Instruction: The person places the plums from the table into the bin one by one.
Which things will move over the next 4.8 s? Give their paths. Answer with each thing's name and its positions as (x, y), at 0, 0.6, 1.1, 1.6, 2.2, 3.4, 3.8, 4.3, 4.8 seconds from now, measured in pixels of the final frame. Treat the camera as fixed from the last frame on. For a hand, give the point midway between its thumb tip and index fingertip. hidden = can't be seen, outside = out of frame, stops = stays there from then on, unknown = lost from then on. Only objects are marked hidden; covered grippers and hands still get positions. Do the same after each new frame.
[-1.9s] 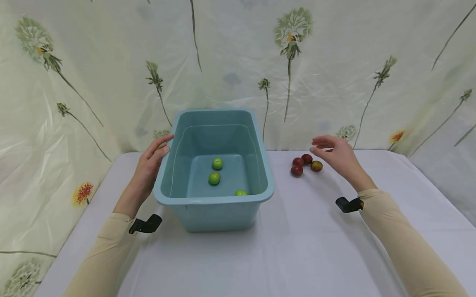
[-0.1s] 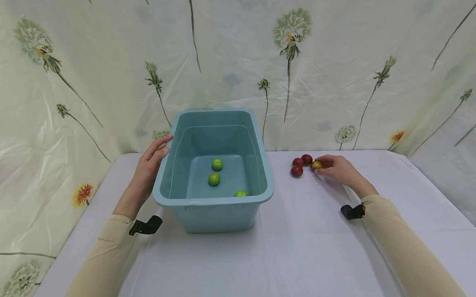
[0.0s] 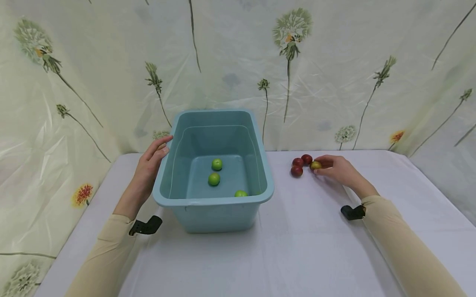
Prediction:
red and yellow plum: (316, 166) (311, 162) (301, 161) (290, 157) (280, 153) (272, 132) (263, 126) (250, 122) (235, 129)
right hand: (320, 166) (316, 163) (307, 159) (296, 157) (286, 153) (279, 132) (271, 127) (260, 122) (245, 131)

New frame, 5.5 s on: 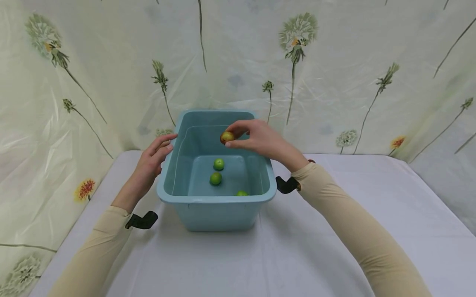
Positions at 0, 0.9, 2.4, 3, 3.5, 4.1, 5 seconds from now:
red and yellow plum: (228, 138) (243, 174) stops
right hand: (236, 141) (236, 145) (258, 135) (276, 136) (288, 139) (300, 143) (311, 148)

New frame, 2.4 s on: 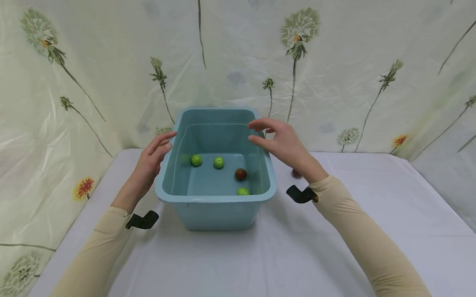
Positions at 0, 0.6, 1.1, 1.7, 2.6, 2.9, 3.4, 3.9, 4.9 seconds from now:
right hand: (258, 133) (277, 135) (289, 137) (301, 141) (312, 147) (315, 152) (317, 159) (318, 163) (319, 162)

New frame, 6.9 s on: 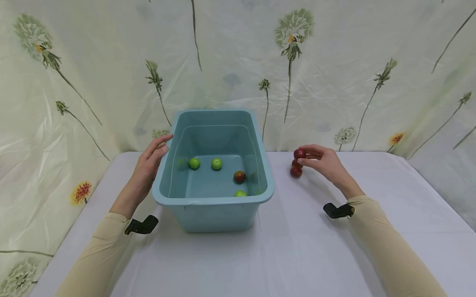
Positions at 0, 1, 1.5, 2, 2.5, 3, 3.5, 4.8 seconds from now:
dark red plum: (300, 154) (290, 151) (287, 146) (283, 143) (277, 136) (263, 128) (247, 127) (219, 144)
right hand: (306, 154) (297, 150) (294, 147) (290, 143) (285, 136) (272, 129) (257, 128) (227, 147)

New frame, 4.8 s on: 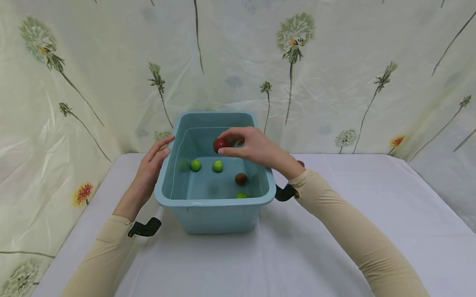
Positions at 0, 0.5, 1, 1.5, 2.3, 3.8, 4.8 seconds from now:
dark red plum: (221, 145) (221, 150) (211, 198) hidden hidden hidden hidden
right hand: (229, 148) (228, 153) (229, 152) (232, 147) (256, 139) (293, 140) (303, 149)

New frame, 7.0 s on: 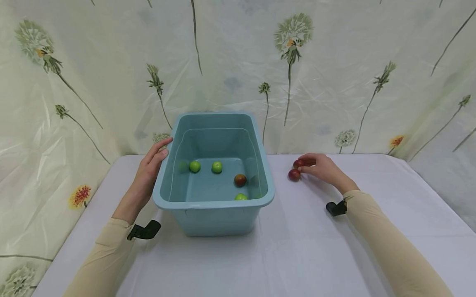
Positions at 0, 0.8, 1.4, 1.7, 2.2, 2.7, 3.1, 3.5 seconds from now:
red plum: (299, 165) (295, 159) (292, 157) (289, 156) (287, 155) (285, 154) (284, 151) (283, 147)
right hand: (305, 164) (302, 158) (298, 157) (295, 156) (294, 155) (292, 154) (291, 150) (290, 146)

